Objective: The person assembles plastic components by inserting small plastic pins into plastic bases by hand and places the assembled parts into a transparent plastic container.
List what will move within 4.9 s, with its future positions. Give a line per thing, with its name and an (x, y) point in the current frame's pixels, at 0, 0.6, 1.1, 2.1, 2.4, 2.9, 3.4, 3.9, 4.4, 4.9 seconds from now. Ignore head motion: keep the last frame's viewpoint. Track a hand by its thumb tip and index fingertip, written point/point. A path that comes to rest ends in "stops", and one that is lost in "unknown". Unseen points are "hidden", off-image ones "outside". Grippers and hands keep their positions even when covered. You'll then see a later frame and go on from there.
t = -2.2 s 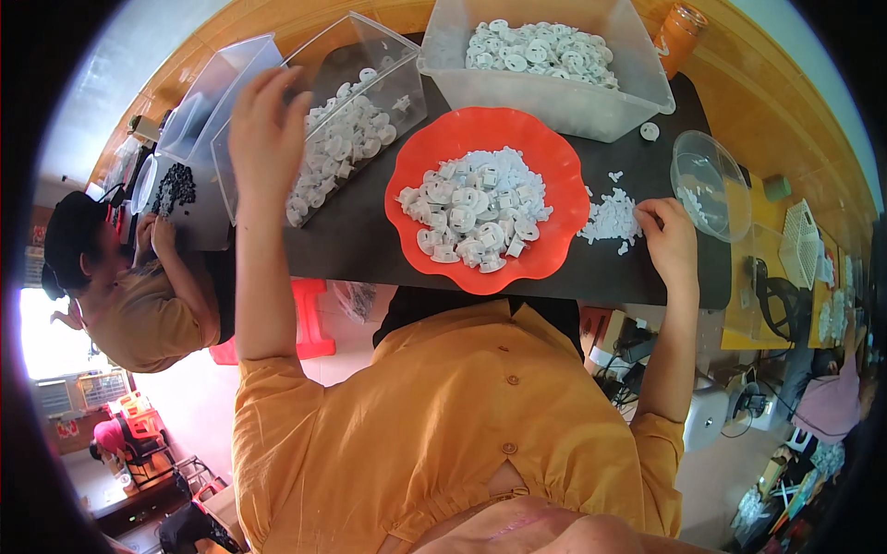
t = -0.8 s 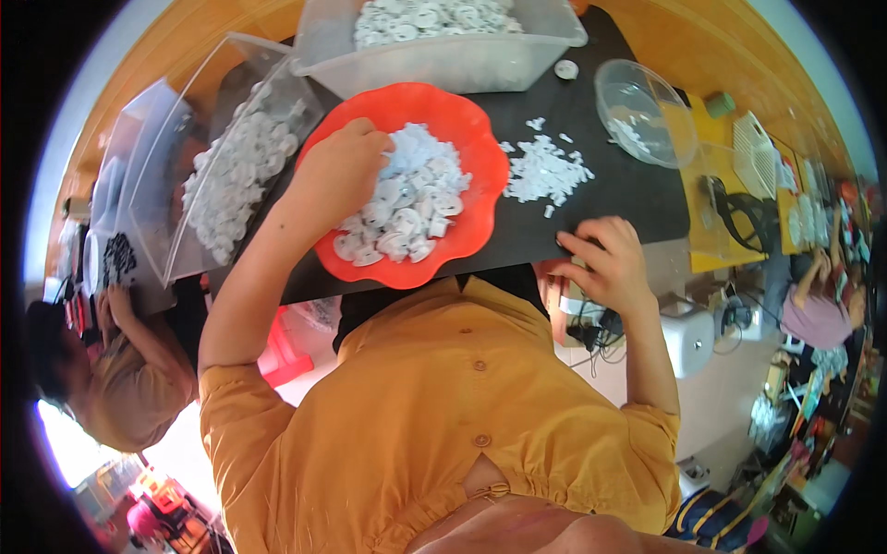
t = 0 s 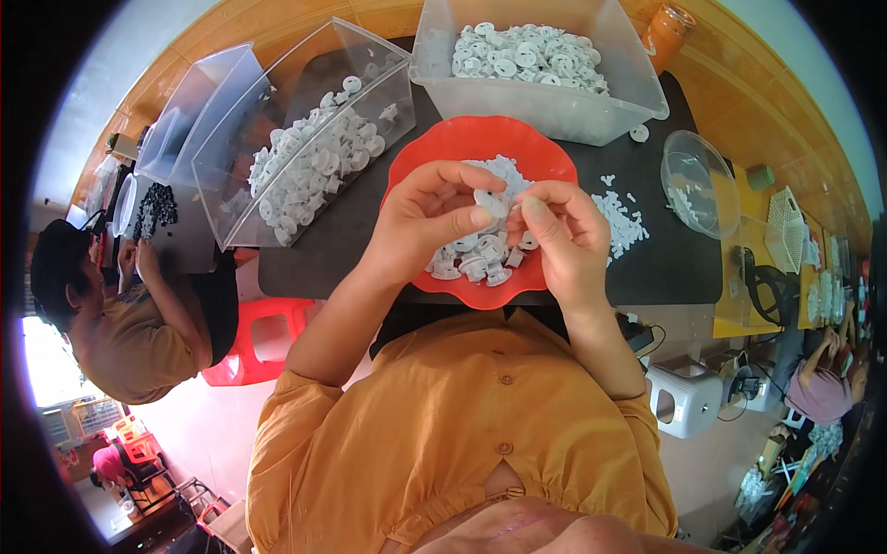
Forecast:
round white plastic base: (491, 206) (479, 214) (482, 218) (484, 227) (484, 224) (484, 227) (259, 108) hidden hidden hidden
round white plastic base: hidden hidden hidden hidden hidden hidden hidden (524, 240) (526, 238) (501, 204)
small white plastic pin: (514, 204) (486, 211) (486, 220) hidden hidden hidden hidden hidden hidden hidden
small white plastic pin: hidden hidden hidden hidden hidden hidden (609, 262) (599, 280) (613, 273) (532, 227)
left hand: (484, 216)/(486, 190) (468, 228)/(490, 187) (468, 219)/(489, 189) (466, 221)/(491, 199) (465, 213)/(490, 195) (471, 220)/(493, 200) (264, 97)/(256, 71) (487, 194)/(494, 184) (519, 239)/(523, 230) (489, 202)/(510, 181)
right hand: (523, 212)/(517, 205) (494, 215)/(492, 206) (492, 227)/(491, 216) (495, 227)/(491, 217) (498, 227)/(495, 214) (495, 223)/(495, 217) (661, 254)/(661, 245) (597, 313)/(606, 289) (616, 282)/(615, 275) (546, 231)/(538, 217)

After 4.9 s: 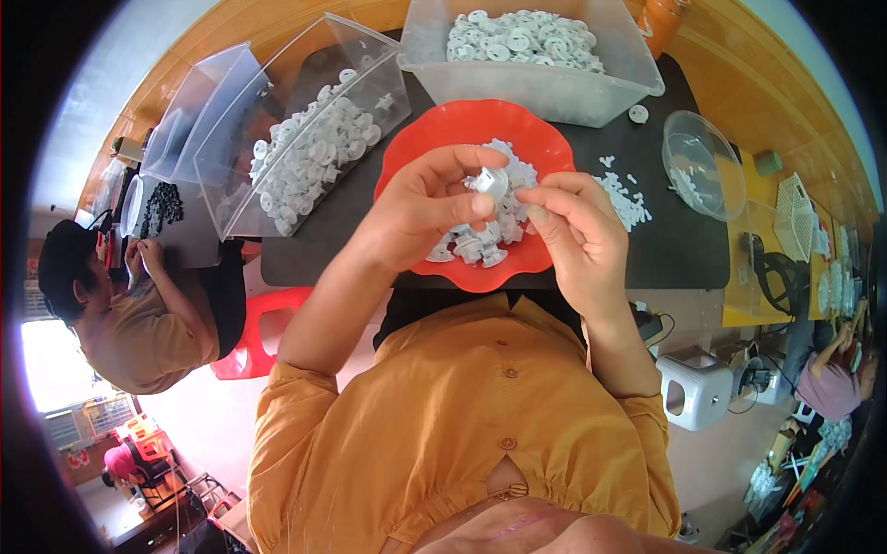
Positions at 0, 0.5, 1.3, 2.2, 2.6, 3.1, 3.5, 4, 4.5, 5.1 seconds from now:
round white plastic base: (491, 184) (458, 181) (451, 193) (466, 196) (266, 93) hidden hidden hidden hidden hidden
round white plastic base: hidden hidden hidden hidden hidden hidden hidden (496, 179) (518, 203) (509, 203)
small white plastic pin: (523, 205) (469, 184) hidden hidden hidden hidden hidden hidden hidden hidden
small white plastic pin: hidden hidden hidden hidden hidden hidden hidden (566, 292) (532, 206) (521, 204)
left hand: (477, 181)/(500, 161) (431, 181)/(460, 155) (437, 206)/(437, 185) (451, 216)/(448, 200) (263, 98)/(261, 83) (486, 187)/(496, 173) (470, 210)/(483, 199) (476, 166)/(499, 160) (495, 201)/(519, 183) (494, 206)/(507, 181)
right hand: (537, 209)/(527, 195) (482, 194)/(486, 166) (472, 203)/(476, 184) (477, 200)/(478, 190) (645, 185)/(644, 178) (680, 247)/(674, 228) (609, 274)/(595, 258) (575, 297)/(579, 290) (536, 212)/(545, 204) (519, 215)/(528, 206)

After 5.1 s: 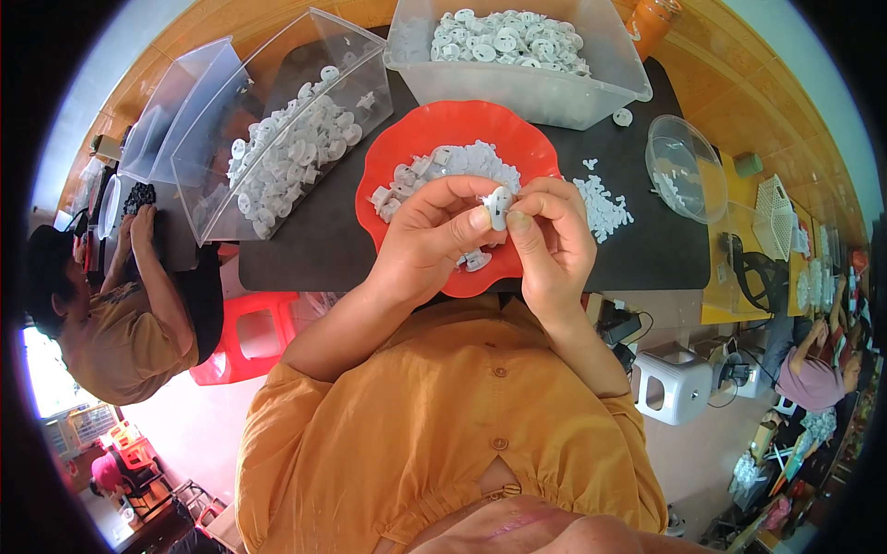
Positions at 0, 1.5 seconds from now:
left hand: (482, 211)/(495, 185) (397, 148)/(402, 125)
right hand: (507, 219)/(516, 211) (653, 239)/(639, 221)

